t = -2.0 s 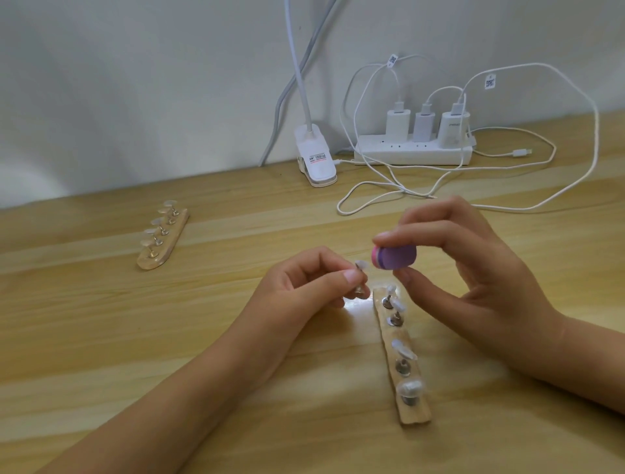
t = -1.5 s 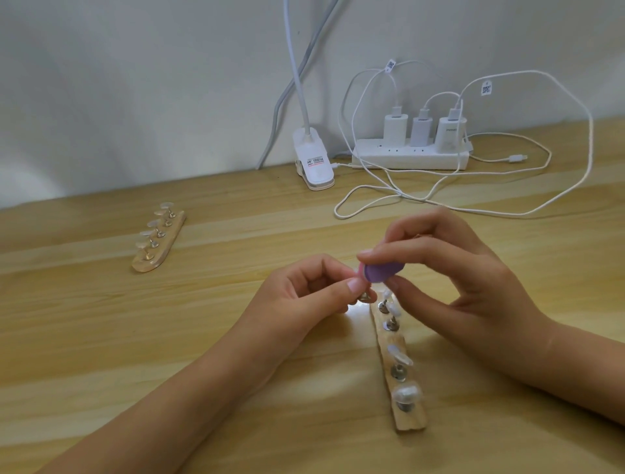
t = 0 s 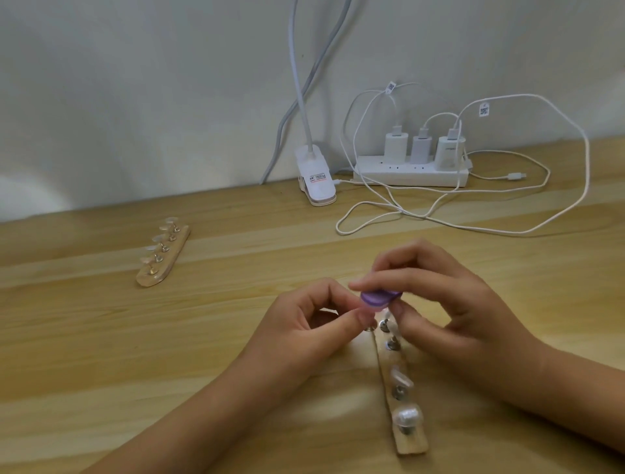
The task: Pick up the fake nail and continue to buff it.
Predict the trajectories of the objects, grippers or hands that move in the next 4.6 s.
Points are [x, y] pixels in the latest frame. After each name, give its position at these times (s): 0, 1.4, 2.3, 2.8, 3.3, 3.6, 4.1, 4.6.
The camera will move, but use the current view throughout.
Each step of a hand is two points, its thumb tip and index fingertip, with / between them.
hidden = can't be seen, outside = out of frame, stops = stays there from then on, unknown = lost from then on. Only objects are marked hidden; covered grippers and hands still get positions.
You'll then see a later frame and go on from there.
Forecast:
pink and purple nail buffer: [380, 297] [394, 258] [399, 252] [394, 259] [395, 253] [381, 285] [375, 289] [374, 301]
fake nail on metal stand: hidden [373, 308] [402, 351] stops
fake nail on metal stand: [400, 384] [400, 384] [400, 384] [425, 380] [354, 306] [356, 289] [368, 301] hidden
wooden nail holder strip: [398, 383] [398, 383] [398, 383] [419, 376] [407, 371] stops
left hand: [379, 318]/[374, 319] [378, 318]/[372, 317] [391, 364]/[383, 359] [431, 395]/[432, 377] [365, 328]/[367, 322] [359, 302]/[375, 294] [368, 307]/[381, 304] [370, 310]/[383, 308]
right hand: [392, 299]/[355, 282] [389, 274]/[380, 244] [400, 265]/[386, 237] [396, 271]/[383, 243] [402, 267]/[384, 239] [386, 299]/[363, 272] [384, 300]/[357, 275] [384, 316]/[358, 296]

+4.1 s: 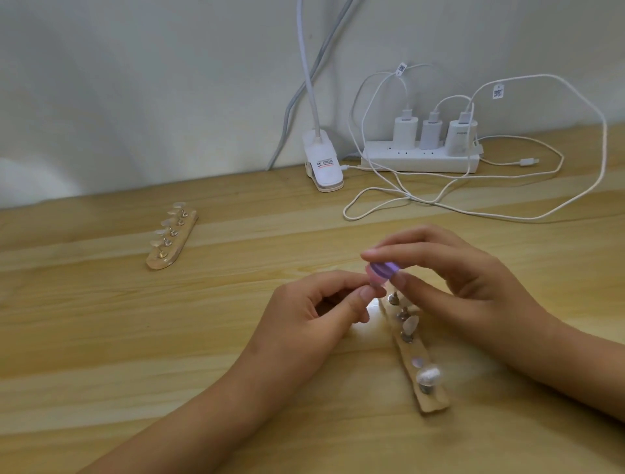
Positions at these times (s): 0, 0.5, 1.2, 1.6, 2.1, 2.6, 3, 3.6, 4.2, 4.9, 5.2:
pink and purple nail buffer: [383, 272] [383, 282] [386, 276] [395, 281] [408, 247] [397, 284] [398, 291] [399, 304] [405, 260] [394, 293] [400, 291]
fake nail on metal stand: [376, 283] hidden hidden [401, 305] [390, 291] hidden hidden hidden [387, 291] [392, 306] [391, 303]
left hand: [376, 289]/[389, 286] [378, 291]/[391, 290] [381, 296]/[393, 287] [387, 311]/[399, 299] [382, 298]/[394, 288] [385, 304]/[398, 296] [386, 305]/[401, 297] [390, 304]/[402, 295] [383, 299]/[399, 291] [394, 318]/[372, 315] [392, 315]/[369, 315]
right hand: [392, 282]/[366, 257] [393, 297]/[367, 277] [384, 288]/[389, 267] [395, 272]/[397, 272] [418, 254]/[410, 238] [394, 299]/[388, 261] [391, 307]/[399, 274] [391, 303]/[397, 272] [401, 268]/[409, 253] [411, 274]/[397, 276] [416, 275]/[401, 274]

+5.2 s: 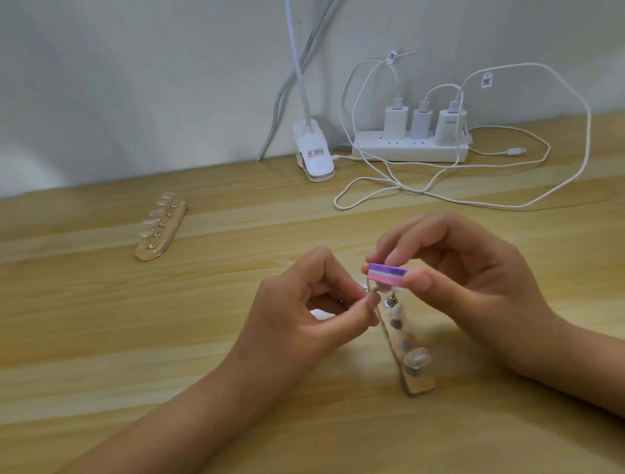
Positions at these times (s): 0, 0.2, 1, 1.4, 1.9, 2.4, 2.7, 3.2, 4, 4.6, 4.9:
pink and purple nail buffer: [387, 275] [386, 271] [395, 259] [384, 264] [382, 248] [383, 261] [392, 230] [405, 241] stops
fake nail on metal stand: [379, 287] [378, 285] [375, 277] [368, 272] [368, 271] [370, 275] [339, 247] [239, 217] [313, 226] [318, 229] [318, 230]
left hand: [380, 300]/[357, 299] [380, 299]/[356, 300] [375, 292]/[350, 291] [372, 284]/[370, 283] [377, 284]/[369, 279] [376, 288]/[368, 283] [353, 259]/[343, 254] [240, 219]/[249, 215] [316, 237]/[312, 232] [323, 238]/[321, 238] [324, 239]/[321, 239]
right hand: [402, 258]/[389, 259] [399, 253]/[389, 259] [403, 258]/[397, 247] [392, 260]/[387, 234] [377, 257]/[369, 217] [387, 268]/[394, 240] [387, 235]/[390, 217] [378, 255]/[359, 230] [331, 208]/[326, 197] [320, 237]/[319, 221] [318, 235]/[316, 223]

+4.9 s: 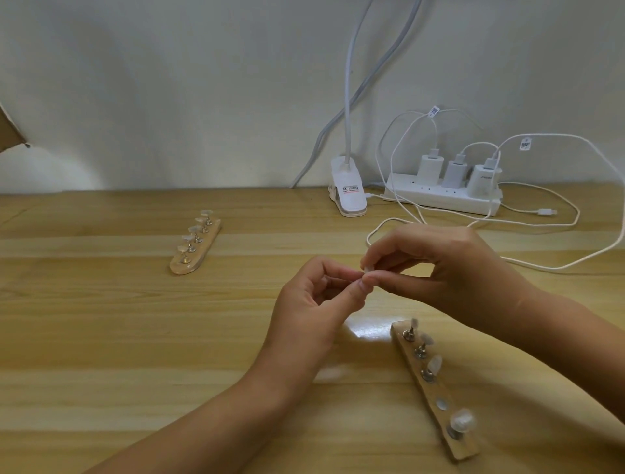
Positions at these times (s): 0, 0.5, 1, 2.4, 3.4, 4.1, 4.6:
pink and purple nail buffer: [448, 293] [448, 293] [448, 293] [402, 313] [415, 279] [439, 296] [439, 296]
fake nail on metal stand: [367, 273] [358, 275] [372, 273] hidden [392, 291] [392, 293] [399, 289]
left hand: [374, 282]/[367, 281] [371, 284]/[359, 284] [376, 283]/[373, 278] [400, 304]/[400, 311] [401, 297]/[398, 293] [401, 300]/[394, 294] [401, 307]/[397, 302]
right hand: [369, 279]/[363, 264] [358, 283]/[354, 267] [427, 278]/[401, 249] [396, 334]/[387, 278] [416, 296]/[397, 250] [399, 310]/[392, 287] [406, 298]/[407, 280]

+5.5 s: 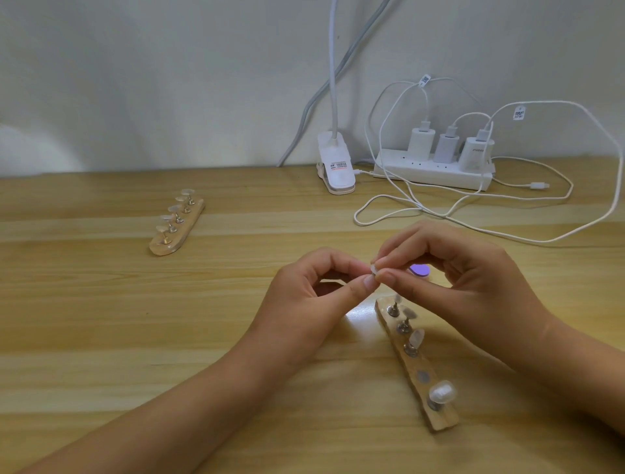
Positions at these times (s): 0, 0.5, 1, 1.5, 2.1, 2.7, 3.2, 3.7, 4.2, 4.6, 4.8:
pink and purple nail buffer: [419, 269] [419, 269] [405, 263] [391, 232] [385, 247] [384, 250] [397, 246] [418, 269] stops
fake nail on metal stand: [374, 270] [371, 260] [361, 255] [361, 257] [372, 260] [376, 262] [367, 256] [375, 270] [374, 276] [401, 300] [434, 366]
left hand: [380, 281]/[375, 280] [382, 268]/[373, 267] [370, 264]/[378, 256] [373, 263]/[377, 252] [375, 274]/[371, 270] [378, 277]/[373, 273] [375, 272]/[367, 270] [384, 279]/[374, 278] [372, 277]/[365, 274] [418, 312]/[405, 307] [441, 369]/[431, 365]
right hand: [383, 275]/[383, 269] [407, 235]/[395, 222] [412, 279]/[400, 253] [391, 259]/[384, 205] [388, 275]/[381, 224] [386, 275]/[379, 226] [393, 264]/[382, 230] [383, 277]/[377, 261] [379, 282]/[360, 258] [417, 236]/[406, 211] [428, 235]/[411, 218]

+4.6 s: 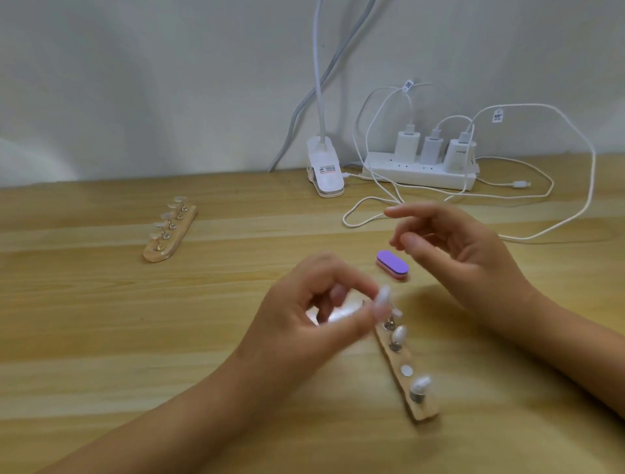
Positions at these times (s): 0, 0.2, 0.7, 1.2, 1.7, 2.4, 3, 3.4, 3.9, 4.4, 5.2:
pink and purple nail buffer: [393, 264] [393, 264] [398, 264] [407, 223] [419, 204] [422, 208] [410, 208] [369, 268] stops
fake nail on metal stand: [382, 298] [415, 359] [430, 366] stops
large fake nail on metal stand: [420, 388] [420, 388] [420, 388] [434, 378] [440, 378] [453, 393] [356, 262] hidden hidden hidden [373, 281]
wooden nail holder strip: [400, 358] [400, 358] [400, 358] [409, 352] [411, 352] [417, 361] stops
left hand: [395, 309]/[384, 305] [420, 362]/[411, 358] [395, 353]/[389, 355] [429, 389]/[423, 381] [432, 362]/[399, 379] [455, 393]/[435, 408] [359, 276]/[370, 270] [370, 285]/[377, 290] [376, 289]/[382, 296] [375, 287]/[379, 301] [374, 294]/[380, 298]
right hand: [399, 237]/[387, 213] [411, 235]/[394, 219] [383, 278]/[377, 241] [403, 228]/[392, 204] [417, 221]/[402, 190] [415, 227]/[403, 192] [412, 206]/[392, 202] [369, 284]/[362, 249] [374, 283]/[368, 253] [369, 284]/[362, 259] [381, 248]/[376, 265]

